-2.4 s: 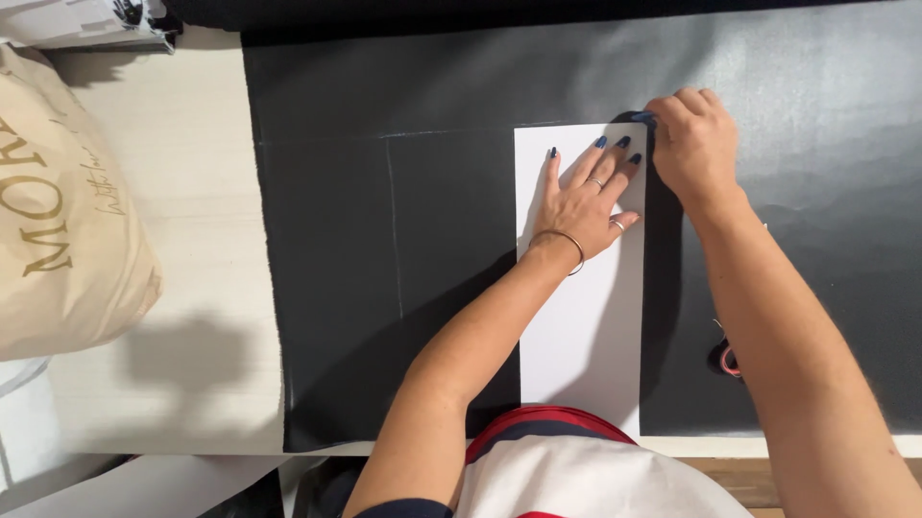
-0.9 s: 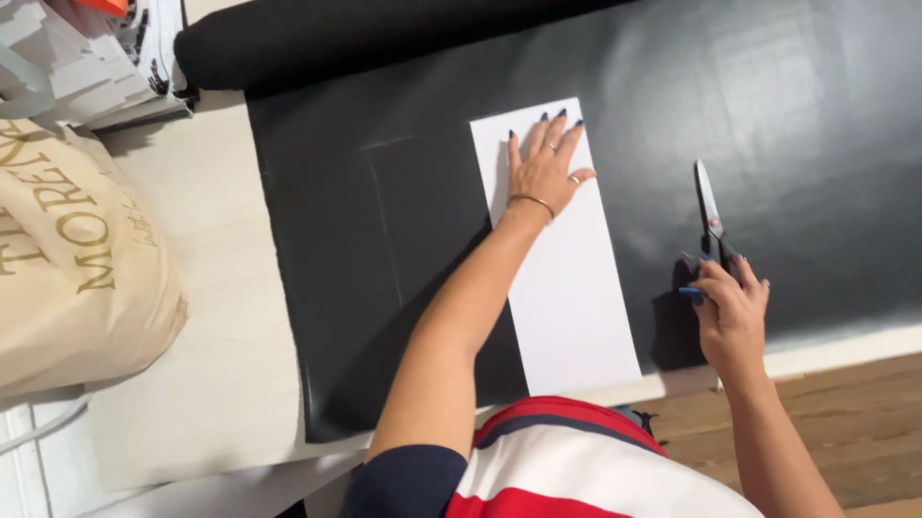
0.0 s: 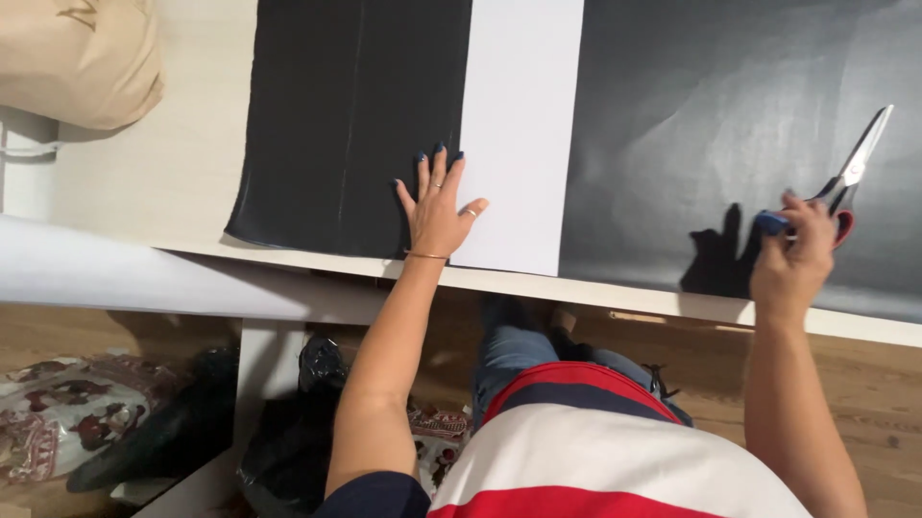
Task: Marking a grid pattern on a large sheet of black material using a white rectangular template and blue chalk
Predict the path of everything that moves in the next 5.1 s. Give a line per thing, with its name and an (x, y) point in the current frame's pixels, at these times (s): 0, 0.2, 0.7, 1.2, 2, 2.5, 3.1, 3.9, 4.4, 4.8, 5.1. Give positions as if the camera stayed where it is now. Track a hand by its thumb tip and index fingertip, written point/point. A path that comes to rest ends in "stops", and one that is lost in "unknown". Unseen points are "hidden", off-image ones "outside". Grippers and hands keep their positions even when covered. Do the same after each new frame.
white rectangular paper template: (519, 122) (569, 134) (639, 137) (623, 141) (625, 151) stops
blue tailor's chalk: (771, 223) (736, 233) (683, 231) (656, 233) (738, 108) (729, 110) (728, 102) (760, 177) (726, 155) (724, 156) (721, 166)
left hand: (483, 201)/(462, 159) (537, 214)/(514, 164) (590, 189)/(585, 138) (568, 201)/(570, 145) (564, 213)/(569, 155) (561, 213)/(563, 155) (563, 214)/(564, 154) (547, 181)/(558, 146) (565, 206)/(567, 154) stops
right hand: (775, 230)/(779, 217) (737, 233)/(740, 226) (690, 232)/(686, 226) (657, 236)/(659, 230) (735, 119)/(735, 114) (728, 119)/(728, 116) (725, 111)/(723, 105) (754, 182)/(758, 184) (722, 159)/(721, 158) (719, 165)/(722, 159) (720, 174)/(722, 170)

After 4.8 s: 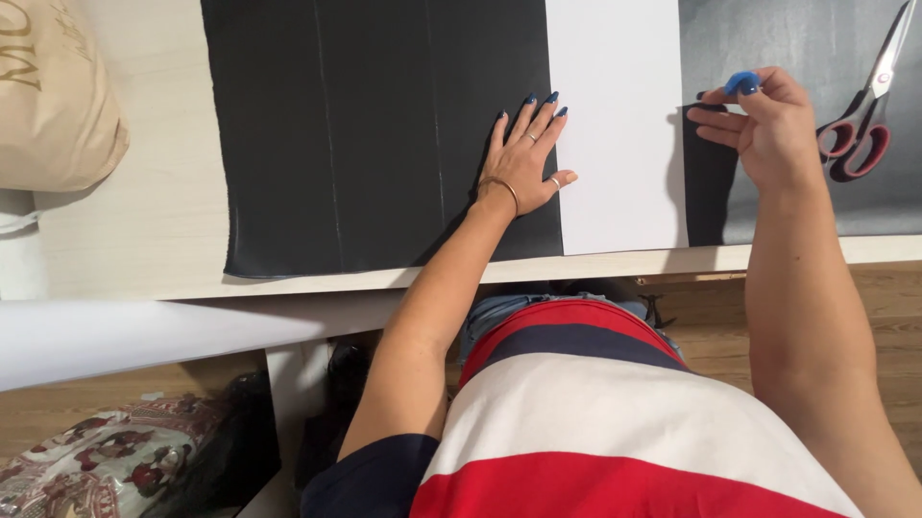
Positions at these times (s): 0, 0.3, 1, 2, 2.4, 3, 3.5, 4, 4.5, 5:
blue tailor's chalk: (742, 82) (739, 95) (739, 111) (768, 53) (765, 50) (768, 53) (763, 58) (773, 80) (794, 166) (810, 186)
left hand: (571, 173)/(563, 116) (568, 170)/(561, 114) (568, 172)/(560, 116) (546, 71)/(534, 28) (548, 64)/(542, 26) (511, 46)/(528, 17) (512, 48)/(532, 19) (504, 75)/(520, 40) (525, 248)/(546, 233) (522, 259)/(555, 255)
right hand: (737, 94)/(740, 86) (739, 104)/(741, 99) (737, 123)/(736, 117) (765, 56)/(767, 58) (765, 53)/(764, 53) (769, 52)/(766, 57) (764, 58)/(760, 62) (771, 80)/(773, 85) (792, 165)/(795, 171) (810, 185)/(808, 190)

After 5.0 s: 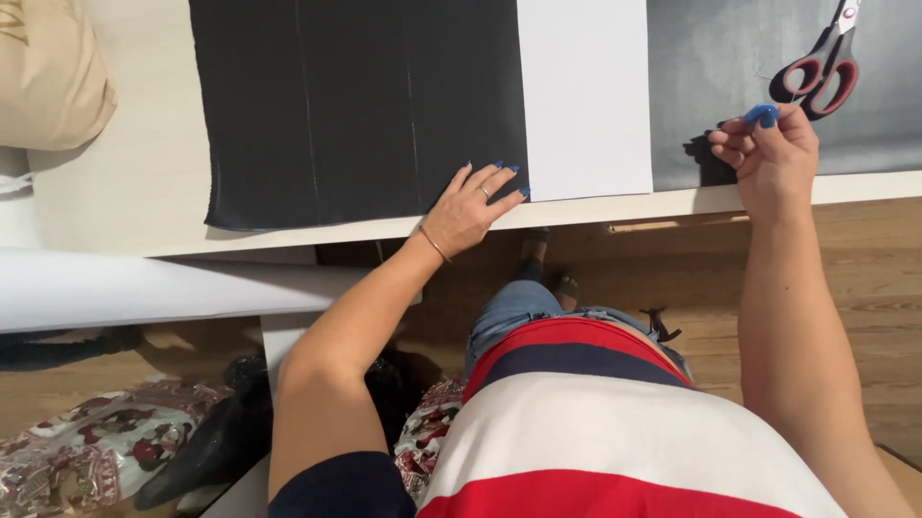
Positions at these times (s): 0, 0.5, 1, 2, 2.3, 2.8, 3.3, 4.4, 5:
blue tailor's chalk: (761, 114) (760, 119) (746, 108) (670, 157) (670, 162) (668, 168) (662, 138) (671, 114) outside
left hand: (487, 201)/(518, 195) (482, 202)/(516, 199) (509, 160)/(518, 125) (649, 159)/(658, 89) (657, 165)/(658, 84) (651, 170)/(658, 85) (645, 165)/(649, 80) (658, 83)/outside (642, 69)/outside
right hand: (761, 112)/(760, 117) (758, 117)/(760, 123) (744, 112)/(748, 112) (679, 162)/(681, 141) (672, 173)/(677, 154) (671, 179)/(674, 162) (670, 146)/(673, 129) (669, 123)/(674, 105) outside

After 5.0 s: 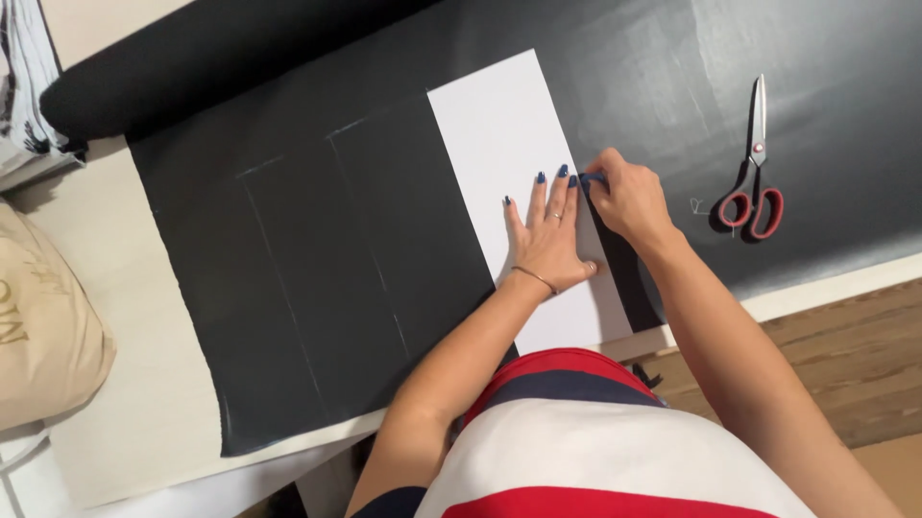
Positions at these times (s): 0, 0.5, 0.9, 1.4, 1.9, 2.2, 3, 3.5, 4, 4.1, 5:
blue tailor's chalk: (592, 178) (601, 184) (582, 154) (563, 97) (542, 21) (595, 126) (557, 72) (546, 29) (503, 42) (492, 45) (524, 37)
left hand: (595, 266)/(573, 184) (589, 205)/(550, 125) (570, 179)/(543, 100) (562, 173)/(540, 88) (571, 169)/(536, 99) (564, 145)/(531, 78) (551, 144)/(533, 65) (552, 137)/(530, 86) (543, 137)/(522, 78) (544, 139)/(522, 81) (537, 136)/(521, 82)
right hand: (596, 184)/(596, 172) (605, 193)/(606, 174) (588, 162)/(586, 148) (571, 104)/(566, 92) (550, 21)/(548, 8) (598, 133)/(596, 109) (561, 78)/(559, 63) (555, 28)/(547, 23) (512, 33)/(512, 37) (503, 37)/(504, 44) (539, 35)/(533, 34)

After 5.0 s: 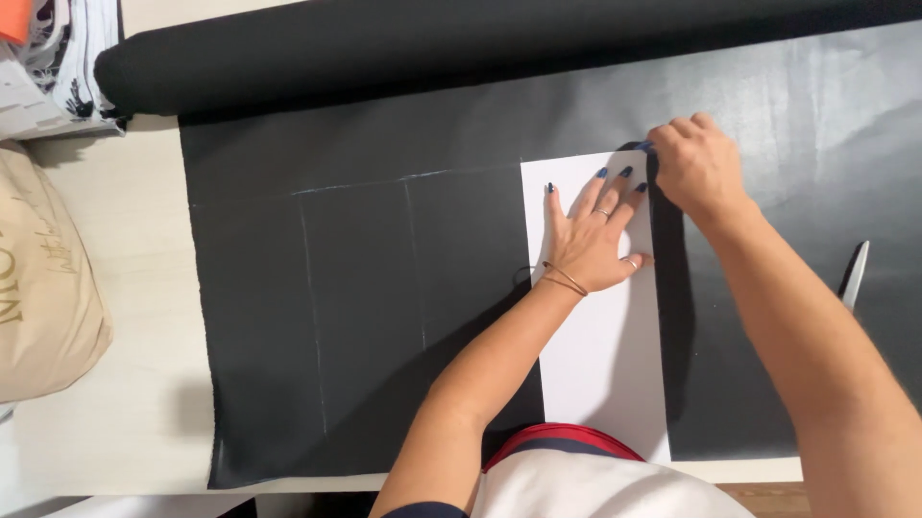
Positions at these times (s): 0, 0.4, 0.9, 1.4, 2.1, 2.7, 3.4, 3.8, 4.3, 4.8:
white rectangular paper template: (598, 309) (598, 309) (598, 309) (598, 309) (690, 331) (745, 338) (742, 324) (741, 308) (747, 329) (742, 342)
blue tailor's chalk: (645, 145) (765, 299) (906, 389) outside outside outside (865, 409) (831, 385) hidden hidden
red-handled scissors: (856, 281) (856, 281) outside outside outside stops
left hand: (640, 259)/(636, 198) (631, 263)/(620, 206) (616, 368)/(593, 311) (614, 334)/(597, 312) (694, 380)/(649, 355) (723, 396)/(680, 381) (712, 370)/(671, 354) (657, 429)/(654, 404) (695, 448)/(697, 408) (699, 458)/(690, 408)
right hand: (663, 149)/(657, 146) (781, 313)/(778, 286) (911, 409)/(916, 392) outside outside/(914, 443) outside (828, 414)/(818, 392) (826, 397)/(827, 373) (820, 401)/(825, 380) (817, 403)/(820, 400)

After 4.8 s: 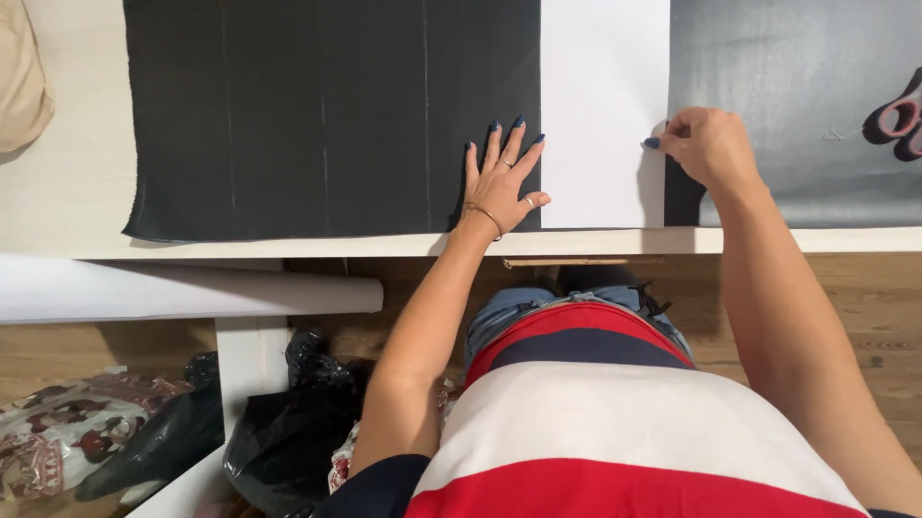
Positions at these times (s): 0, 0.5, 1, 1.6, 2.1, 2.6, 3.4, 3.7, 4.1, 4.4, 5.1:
blue tailor's chalk: hidden hidden hidden hidden hidden hidden (775, 254) (780, 210) (742, 126) outside outside
left hand: (548, 195)/(543, 143) (552, 196)/(545, 142) (549, 195)/(544, 142) (550, 197)/(544, 142) (548, 198)/(545, 142) (550, 199)/(547, 144) (542, 180)/(535, 128) (563, 136)/(553, 85) (640, 56)/outside outside outside
right hand: (664, 144)/(669, 143) (666, 142)/(672, 141) (663, 143)/(670, 145) (665, 143)/(670, 145) (666, 141)/(672, 149) (652, 233)/(638, 201) (752, 260)/(772, 232) (764, 213)/(777, 192) (741, 122)/(737, 128) outside outside

